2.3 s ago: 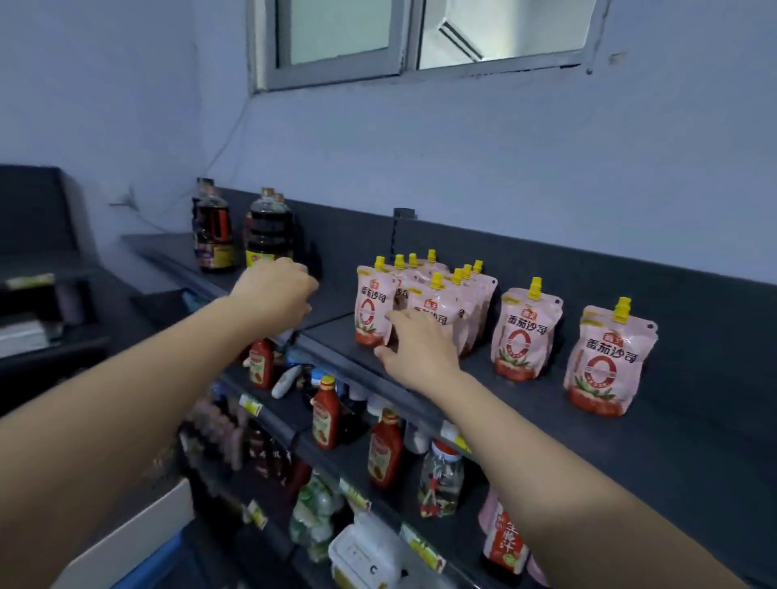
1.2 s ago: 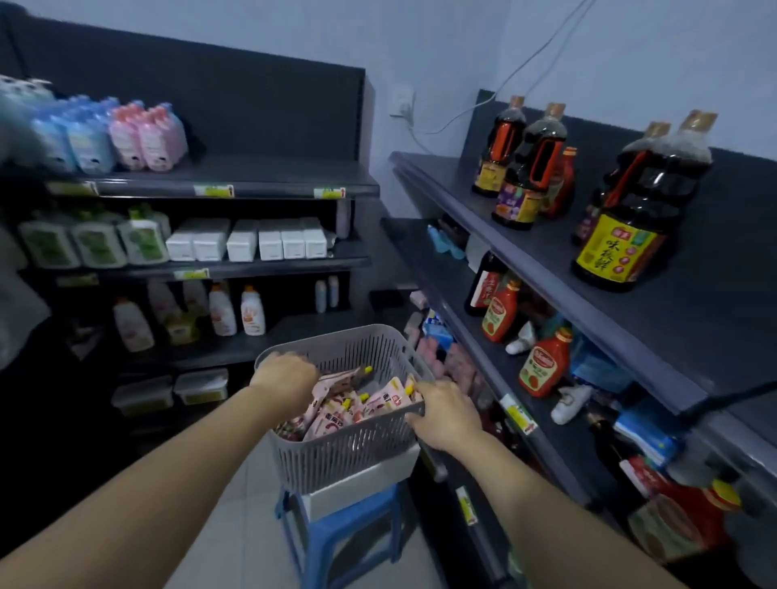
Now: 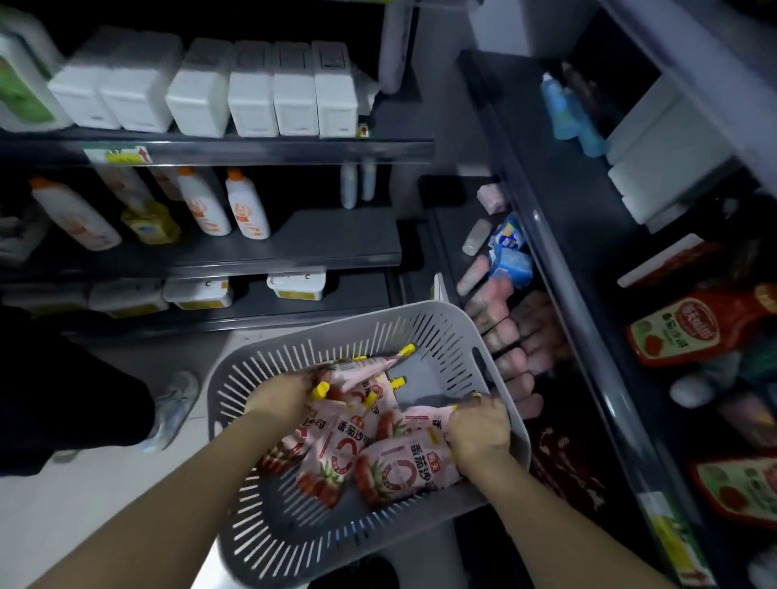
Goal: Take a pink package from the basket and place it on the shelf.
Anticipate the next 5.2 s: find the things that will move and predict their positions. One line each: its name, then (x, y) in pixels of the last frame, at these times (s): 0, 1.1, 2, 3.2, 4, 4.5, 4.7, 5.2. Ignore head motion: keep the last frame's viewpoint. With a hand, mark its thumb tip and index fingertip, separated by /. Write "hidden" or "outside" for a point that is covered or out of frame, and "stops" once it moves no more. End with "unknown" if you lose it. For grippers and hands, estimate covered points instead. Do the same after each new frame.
pink ketchup pouch: (299, 435) (527, 556) hidden hidden hidden hidden hidden hidden
pink ketchup pouch: (419, 423) outside hidden hidden hidden hidden hidden hidden
left hand: (297, 400)/(309, 387) (531, 495)/(532, 537) unknown
right hand: (462, 419)/(462, 411) outside unknown

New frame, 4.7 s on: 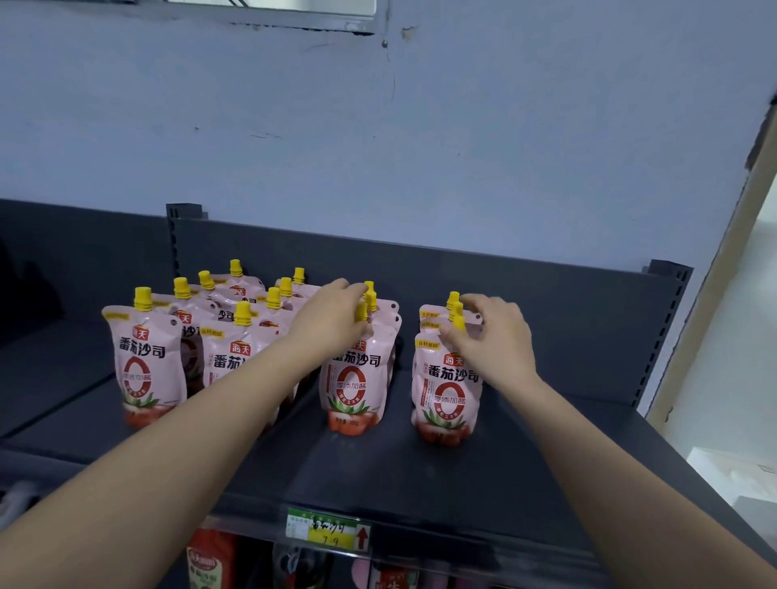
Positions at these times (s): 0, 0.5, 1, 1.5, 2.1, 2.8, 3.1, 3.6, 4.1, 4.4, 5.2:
pink ketchup pouch: (354, 379) (340, 388) stops
left hand: (371, 324)/(366, 286) (204, 360)/(190, 327) unknown
right hand: (442, 323)/(458, 300) (275, 372)/(276, 321) outside outside outside outside outside outside outside outside outside

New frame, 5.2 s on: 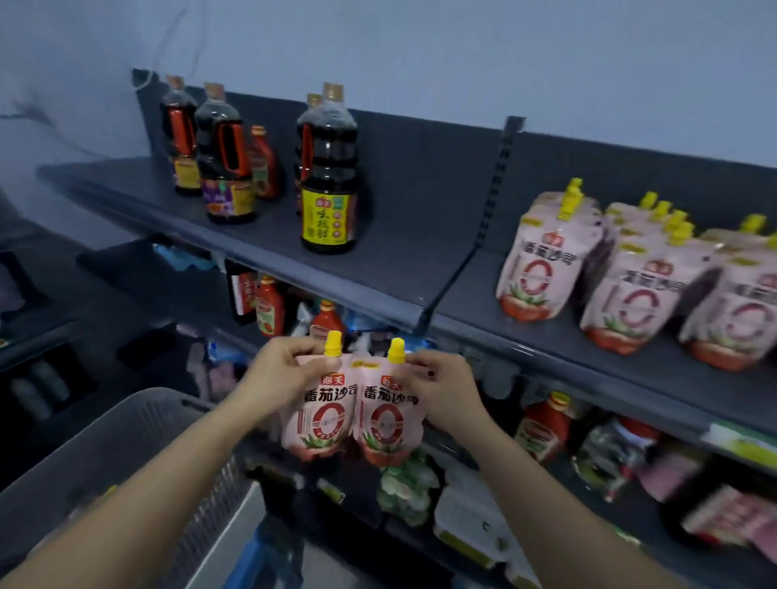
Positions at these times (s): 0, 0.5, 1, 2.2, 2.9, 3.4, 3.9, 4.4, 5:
pink ketchup pouch: (323, 407) (555, 414) outside (734, 332) (718, 333) (730, 332) stops
pink ketchup pouch: (388, 410) (690, 477) outside outside outside outside outside outside hidden
left hand: (339, 360)/(331, 368) (598, 365)/(599, 369) outside outside outside outside (772, 290)/(770, 244) (549, 387)/(537, 334) (136, 530)/(127, 482)
right hand: (393, 372)/(391, 374) (682, 411)/(708, 428) outside outside outside outside outside (668, 410)/(647, 346) (310, 460)/(304, 417)

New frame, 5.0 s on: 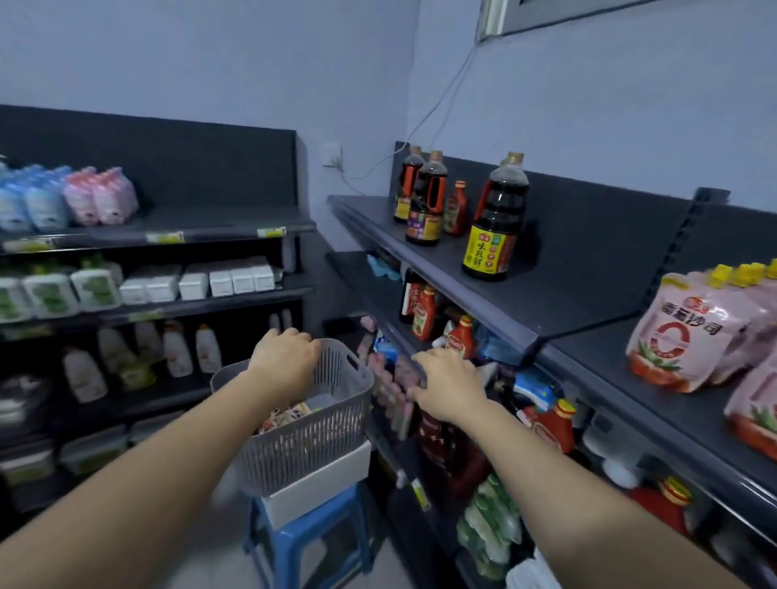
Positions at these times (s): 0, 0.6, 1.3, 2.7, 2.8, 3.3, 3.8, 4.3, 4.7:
pink ketchup pouch: hidden hidden (289, 438) (282, 393) (283, 379) (309, 334) (402, 356) (637, 498) outside
pink ketchup pouch: hidden hidden (326, 424) (311, 374) (315, 364) (346, 341) (450, 375) outside hidden
left hand: (313, 368)/(317, 346) (267, 371)/(270, 364) (280, 430)/(279, 423) (274, 389)/(276, 383) (276, 376)/(278, 369) (311, 318)/(312, 317) (406, 332)/(415, 322) (641, 446)/(665, 435) outside
right hand: (406, 386)/(414, 363) (336, 366)/(341, 353) (341, 409)/(343, 404) (315, 374)/(316, 369) (319, 358)/(320, 356) (357, 325)/(355, 325) (473, 356)/(469, 358) outside unknown

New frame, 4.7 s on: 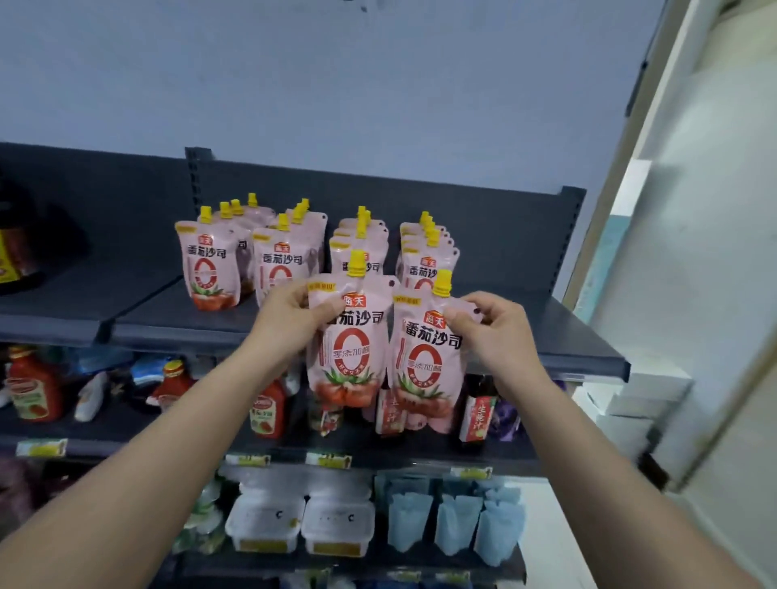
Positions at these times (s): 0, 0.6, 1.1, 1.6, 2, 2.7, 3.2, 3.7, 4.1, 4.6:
pink ketchup pouch: (350, 340) (447, 296) (476, 297) (460, 313) (458, 309) (458, 298) (458, 293) (457, 294) (456, 293) (448, 289)
pink ketchup pouch: (427, 356) (521, 280) (543, 269) (523, 271) (512, 260) (503, 255) (504, 249) (504, 249) (505, 249) hidden
left hand: (340, 299)/(345, 288) (458, 250)/(462, 243) (502, 253)/(504, 248) (511, 259)/(507, 244) (508, 248)/(502, 241) (500, 240)/(497, 233) (498, 236)/(496, 229) (499, 235)/(495, 227) (495, 236)/(492, 216) (463, 202)/(457, 200)
right hand: (444, 311)/(446, 316) (534, 249)/(535, 252) (529, 250)/(529, 247) (510, 255)/(511, 253) (505, 247)/(503, 242) (501, 242)/(497, 237) (507, 240)/(501, 236) (506, 238)/(501, 234) (517, 233)/(507, 229) (500, 201)/(500, 186)

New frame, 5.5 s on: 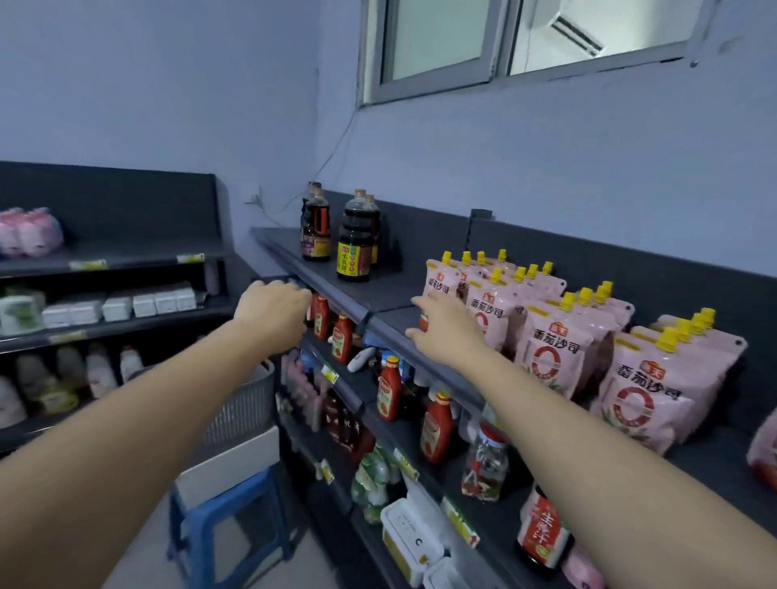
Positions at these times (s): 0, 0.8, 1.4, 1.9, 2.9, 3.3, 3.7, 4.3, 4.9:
pink ketchup pouch: hidden hidden (192, 401) (192, 401) (194, 398) (200, 374) (232, 330) (328, 326) (436, 352)
pink ketchup pouch: hidden (203, 410) (203, 410) (203, 410) (199, 417) (217, 368) (249, 327) (352, 325) (476, 347)
left hand: (303, 318)/(301, 304) (163, 342)/(168, 337) (169, 361)/(173, 359) (174, 391)/(179, 388) (190, 398)/(190, 392) (190, 364)/(196, 364) (236, 313)/(237, 314) (333, 305)/(334, 304) (449, 319)/(452, 316)
right hand: (406, 326)/(414, 294) (244, 350)/(252, 340) (223, 354)/(227, 348) (222, 383)/(227, 384) (219, 410)/(214, 407) (225, 374)/(219, 372) (263, 324)/(257, 326) (378, 307)/(374, 309) (520, 322)/(509, 318)

